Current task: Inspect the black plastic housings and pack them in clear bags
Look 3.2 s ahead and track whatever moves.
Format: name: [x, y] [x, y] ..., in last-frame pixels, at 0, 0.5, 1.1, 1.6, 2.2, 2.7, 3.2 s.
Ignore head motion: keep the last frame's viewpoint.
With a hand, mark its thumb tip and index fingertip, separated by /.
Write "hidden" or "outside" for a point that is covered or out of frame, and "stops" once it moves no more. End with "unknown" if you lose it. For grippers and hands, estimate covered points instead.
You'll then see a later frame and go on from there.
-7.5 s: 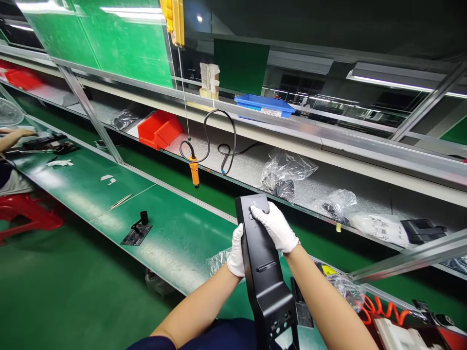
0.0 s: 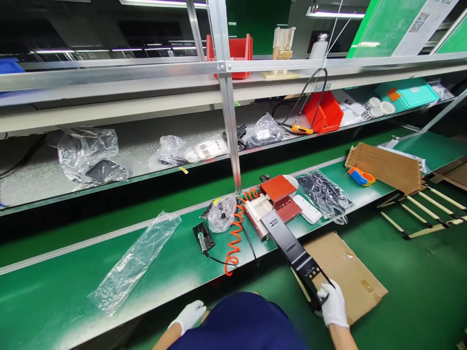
black plastic housing: [296, 255] [205, 244] outside outside outside outside outside

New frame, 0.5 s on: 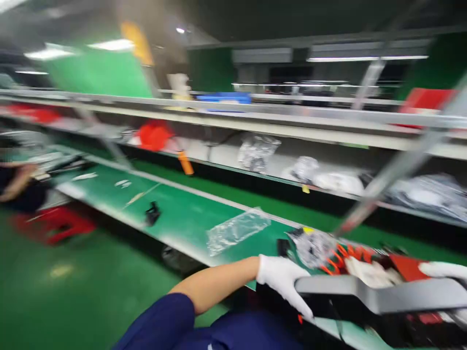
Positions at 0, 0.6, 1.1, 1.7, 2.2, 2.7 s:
black plastic housing: [379, 296] [186, 196] [205, 193] [200, 182] [212, 194] [218, 207]
left hand: [306, 320]/[308, 291] [185, 203]/[187, 202] [208, 205]/[204, 202] [219, 207]/[211, 201] [209, 201]/[214, 198] [210, 200]/[227, 205]

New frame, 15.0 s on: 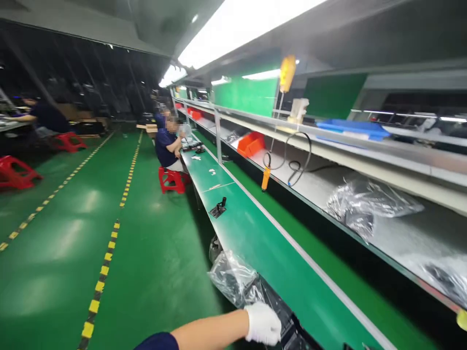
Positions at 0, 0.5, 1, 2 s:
black plastic housing: hidden hidden [277, 290] outside
long clear plastic bag: [237, 280] [254, 283] [277, 286] outside

